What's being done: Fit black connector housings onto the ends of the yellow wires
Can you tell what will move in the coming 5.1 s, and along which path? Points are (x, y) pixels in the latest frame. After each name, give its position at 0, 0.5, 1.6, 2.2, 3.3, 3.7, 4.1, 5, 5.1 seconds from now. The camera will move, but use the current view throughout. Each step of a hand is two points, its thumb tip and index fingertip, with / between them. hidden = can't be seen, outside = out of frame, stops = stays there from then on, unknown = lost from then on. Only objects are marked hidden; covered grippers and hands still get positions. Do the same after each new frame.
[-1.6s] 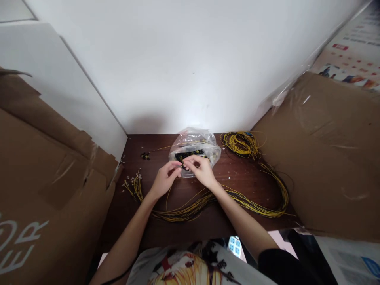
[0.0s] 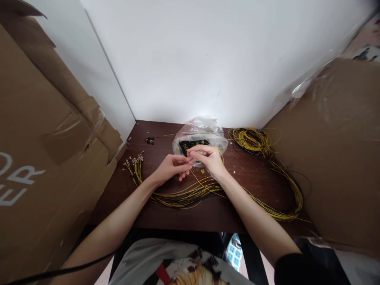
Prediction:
single yellow wire: (195, 176) (200, 161) (194, 175) (174, 154) (162, 144) (174, 153) (164, 143) (174, 153) (162, 143)
left hand: (194, 168)/(195, 168) (198, 176)/(200, 179) (192, 172)/(192, 175) (174, 146)/(176, 148) (180, 156)/(180, 155) (170, 146)/(172, 145) (173, 148)/(174, 148) (169, 144)/(171, 147) (177, 150)/(178, 154)
right hand: (192, 154)/(189, 152) (217, 134)/(214, 133) (191, 154)/(187, 159) (180, 164)/(180, 168) (182, 162)/(179, 164) (181, 162)/(180, 167) stops

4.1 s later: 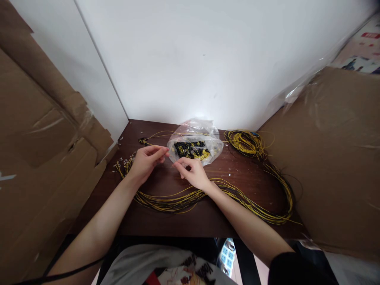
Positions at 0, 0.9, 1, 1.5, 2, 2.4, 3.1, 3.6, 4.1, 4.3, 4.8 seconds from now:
single yellow wire: (157, 145) (168, 155) (155, 145) (164, 153) (163, 147) (167, 148) (152, 133) (147, 136) (144, 138) stops
left hand: (167, 150)/(168, 150) (163, 145)/(165, 149) (171, 152)/(172, 156) (156, 142)/(157, 145) (148, 138)/(151, 144) (156, 142)/(159, 148) (180, 159)/(183, 157) (189, 154)/(189, 153) stops
right hand: (175, 164)/(174, 170) (175, 165)/(174, 171) (175, 165)/(175, 172) (175, 165)/(175, 173) (188, 153)/(183, 158) (209, 139)/(207, 146) (207, 140)/(210, 136) (205, 140)/(205, 137) (204, 141)/(203, 139) (204, 142)/(203, 139) (202, 142)/(200, 141)

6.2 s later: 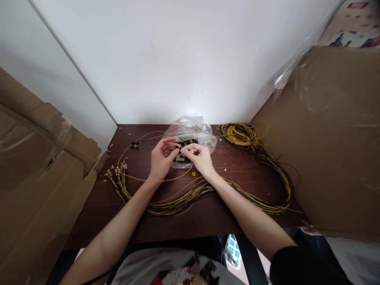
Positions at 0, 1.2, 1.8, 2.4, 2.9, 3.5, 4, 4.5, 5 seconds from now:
left hand: (181, 150)/(176, 141) (179, 152)/(180, 146) (180, 154)/(185, 151) (179, 153)/(183, 150) (179, 154)/(182, 148) (178, 154)/(182, 148) (179, 154)/(183, 149) (179, 153)/(183, 147) (180, 152)/(181, 147)

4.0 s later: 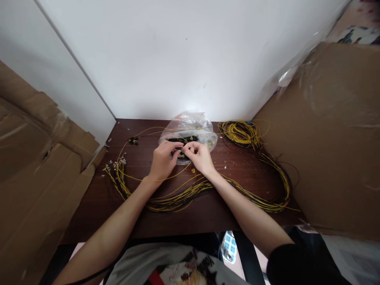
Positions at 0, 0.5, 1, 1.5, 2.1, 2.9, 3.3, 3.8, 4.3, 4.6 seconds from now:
left hand: (179, 150)/(184, 146) (179, 149)/(183, 144) (180, 148)/(181, 143) (180, 149)/(182, 144) (179, 146)/(180, 142) (178, 143)/(178, 140) (177, 143)/(177, 139) (180, 146)/(180, 143) (182, 148)/(184, 148) (181, 148)/(184, 148)

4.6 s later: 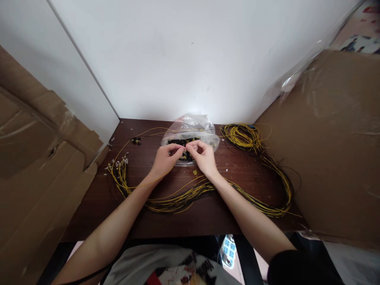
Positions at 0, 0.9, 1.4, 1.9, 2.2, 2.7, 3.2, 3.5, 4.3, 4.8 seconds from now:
right hand: (187, 146)/(186, 148) (193, 141)/(192, 144) (193, 141)/(193, 142) (188, 145)/(187, 147) (190, 143)/(189, 145) (189, 145)/(188, 147) (188, 146)/(187, 148) (192, 143)/(191, 145) (193, 141)/(193, 144) (187, 146)/(187, 148)

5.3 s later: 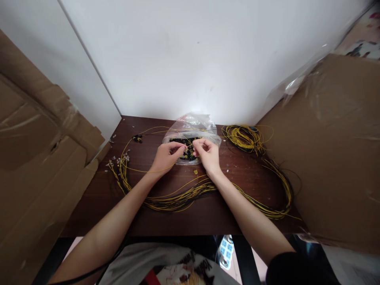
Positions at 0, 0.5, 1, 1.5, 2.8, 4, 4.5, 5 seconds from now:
single yellow wire: (126, 147) (125, 147) (161, 134) (152, 142) (173, 189) (172, 187) (172, 187) (171, 185)
black connector housing: (185, 146) (184, 143) (198, 133) (206, 132) hidden hidden hidden hidden
left hand: (185, 148)/(187, 148) (179, 143)/(181, 141) (145, 137)/(144, 128) (128, 131)/(133, 128) (184, 153)/(184, 155) stops
right hand: (194, 141)/(194, 144) (189, 144)/(190, 146) (202, 139)/(206, 136) (209, 138)/(212, 135) (188, 146)/(190, 146) (186, 148)/(187, 147) (184, 151)/(185, 148) (186, 148)/(188, 146)

